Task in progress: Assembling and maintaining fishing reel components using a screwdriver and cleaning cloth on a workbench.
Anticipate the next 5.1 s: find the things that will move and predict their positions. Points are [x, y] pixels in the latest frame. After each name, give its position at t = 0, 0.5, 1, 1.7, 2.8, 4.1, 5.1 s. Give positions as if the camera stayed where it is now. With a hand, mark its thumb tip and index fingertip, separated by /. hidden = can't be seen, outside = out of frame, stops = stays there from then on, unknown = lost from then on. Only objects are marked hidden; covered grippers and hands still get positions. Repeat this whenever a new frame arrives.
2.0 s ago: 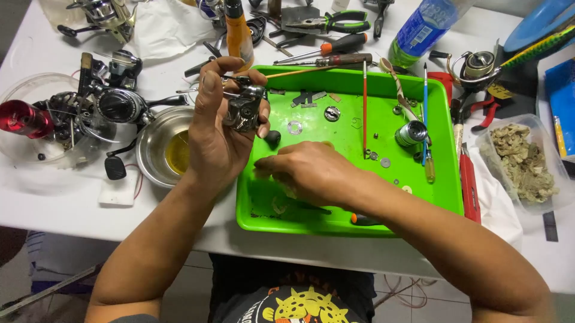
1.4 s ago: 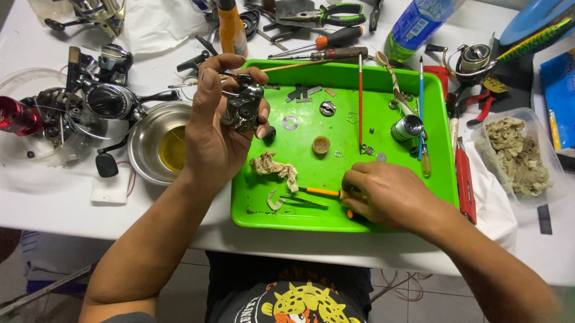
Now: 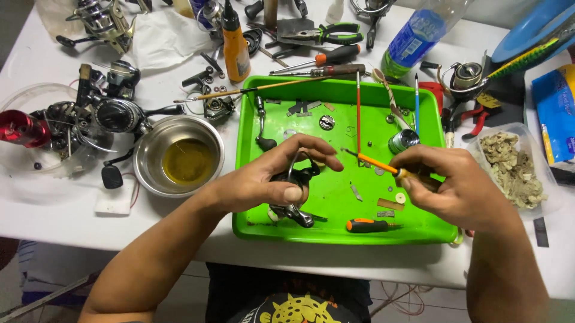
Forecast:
black reel rotor with bail wire: [293, 190] [295, 179] [291, 190] [285, 195] [281, 199] [271, 153] [261, 134]
yellow-handled screwdriver: [395, 171] [376, 166] [388, 171] [378, 188] [378, 191] [391, 160] [392, 145]
left hand: [300, 193]/[331, 155] [317, 206]/[337, 138] [311, 229]/[332, 168] [276, 213]/[320, 191] [265, 202]/[317, 196] [259, 125]/[292, 121] [233, 96]/[270, 106]
right hand: [405, 182]/[391, 169] [377, 178]/[374, 163] [394, 183]/[382, 167] [382, 197]/[373, 185] [384, 198]/[374, 185] [398, 178]/[399, 155] [408, 166]/[416, 144]

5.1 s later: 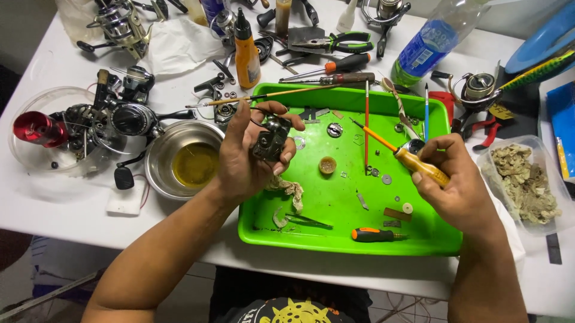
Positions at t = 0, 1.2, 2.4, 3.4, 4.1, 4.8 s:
black reel rotor with bail wire: [270, 141] [273, 148] [277, 149] [282, 149] [286, 150] [287, 152]
yellow-handled screwdriver: [402, 154] [382, 156] [364, 157] [413, 138] [400, 157] [398, 163]
left hand: [245, 104]/[280, 114] [256, 115]/[285, 117] [259, 116]/[288, 118] [266, 118]/[288, 123] [262, 113]/[293, 127] [265, 114]/[295, 129]
right hand: [418, 177]/[426, 155] [374, 169]/[382, 147] [355, 169]/[361, 150] [429, 141]/[437, 126] [424, 174]/[434, 151] [414, 185]/[425, 156]

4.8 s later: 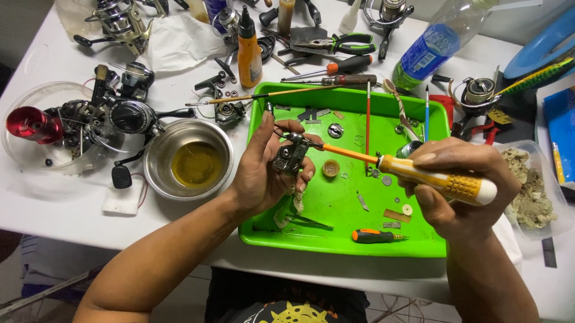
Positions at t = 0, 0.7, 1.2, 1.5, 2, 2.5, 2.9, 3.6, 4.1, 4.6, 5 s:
black reel rotor with bail wire: [289, 153] [284, 152] [275, 140] [282, 141] [290, 146] [290, 144] [289, 145] [290, 144] [296, 151] stops
yellow-handled screwdriver: [402, 168] [392, 163] [377, 133] [374, 132] [377, 142] [378, 150] [378, 151] [374, 147] [378, 155] [381, 151] [382, 153]
left hand: [268, 115]/[298, 131] [262, 118]/[291, 127] [257, 116]/[262, 114] [269, 123]/[265, 113] [286, 135]/[271, 124] [295, 137]/[274, 115] [298, 141]/[275, 108] [295, 136]/[276, 106] [297, 143]/[286, 113] [297, 140]/[287, 114] [299, 139]/[285, 114]
right hand: [419, 190]/[430, 161] [409, 185]/[430, 154] [421, 149]/[425, 131] [430, 127]/[411, 131] [425, 144]/[422, 140] [439, 137]/[405, 183] [440, 140]/[404, 178] [434, 151]/[415, 143] [462, 150]/[412, 178] [433, 162]/[430, 142] [438, 163]/[439, 143]

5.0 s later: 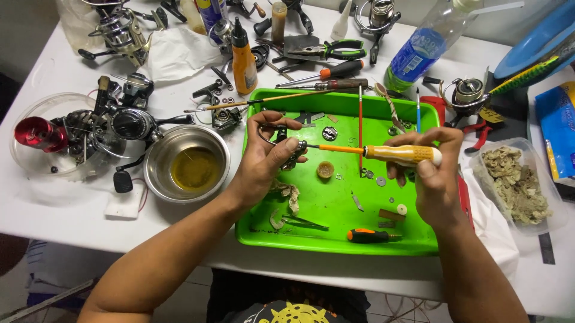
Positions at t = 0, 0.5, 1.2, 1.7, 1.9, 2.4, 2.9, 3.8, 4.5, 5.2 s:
left hand: [292, 141]/[278, 117] [292, 141]/[275, 123] [267, 129]/[272, 124] [279, 131]/[273, 124] [278, 130]/[272, 123] [284, 132]/[273, 124] [283, 133]/[277, 125] [284, 133]/[275, 124] [284, 134]/[273, 122] [290, 141]/[277, 122]
right hand: [425, 160]/[427, 141] [430, 143]/[399, 171] [428, 153]/[419, 138] [441, 142]/[405, 174] [427, 157]/[423, 139] [438, 143]/[404, 174] [428, 158]/[409, 139] [434, 149]/[401, 175] [429, 143]/[403, 175] [424, 144]/[400, 158]

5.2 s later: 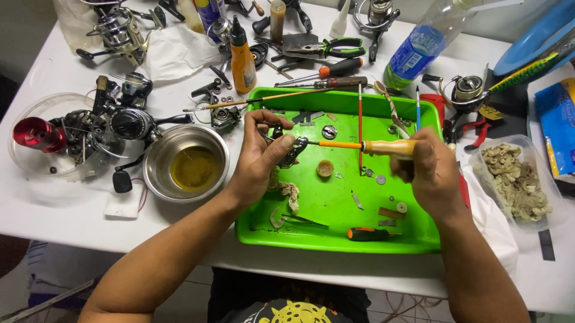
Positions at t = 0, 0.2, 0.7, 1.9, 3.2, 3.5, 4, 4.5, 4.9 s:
yellow-handled screwdriver: [368, 146] [367, 146] [373, 151] [367, 167] [372, 177] [372, 177] [370, 180] [369, 175] [375, 168]
left hand: [289, 139]/[276, 121] [290, 141]/[274, 121] [290, 145]/[272, 121] [306, 167]/[276, 113] [311, 176]/[282, 109] [312, 177]/[283, 109] [309, 176]/[281, 109] [309, 172]/[281, 107] [280, 142]/[285, 111]
right hand: [424, 142]/[400, 156] [430, 143]/[400, 140] [423, 161]/[422, 137] [374, 177]/[369, 161] [383, 182]/[370, 172] [378, 183]/[367, 169] [380, 183]/[366, 180] [373, 181]/[365, 170] [384, 177]/[372, 165]

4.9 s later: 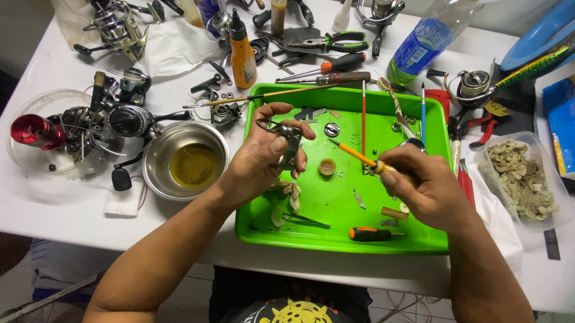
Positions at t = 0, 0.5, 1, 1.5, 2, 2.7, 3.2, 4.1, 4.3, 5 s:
black reel rotor with bail wire: [287, 146] [294, 155] [288, 153] [286, 150] [286, 153] [286, 151] [287, 151] [312, 182] [314, 185] [315, 188]
yellow-handled screwdriver: [377, 167] [367, 180] [370, 184] [369, 177] [369, 177] [367, 175] [367, 177] [352, 213] stops
left hand: [281, 141]/[285, 109] [298, 161]/[296, 117] [303, 167]/[291, 108] [302, 162]/[286, 102] [304, 165]/[286, 106] [301, 162]/[291, 112] [304, 161]/[289, 109] [334, 207]/[313, 160] [335, 212]/[312, 164] [338, 218]/[316, 168]
right hand: [387, 177]/[374, 164] [378, 191]/[367, 178] [382, 192]/[366, 187] [374, 187]/[367, 172] [371, 186]/[367, 172] [370, 185]/[366, 168] [372, 186]/[368, 173] [350, 202]/[351, 182] [348, 198]/[346, 185] [347, 199]/[345, 190]

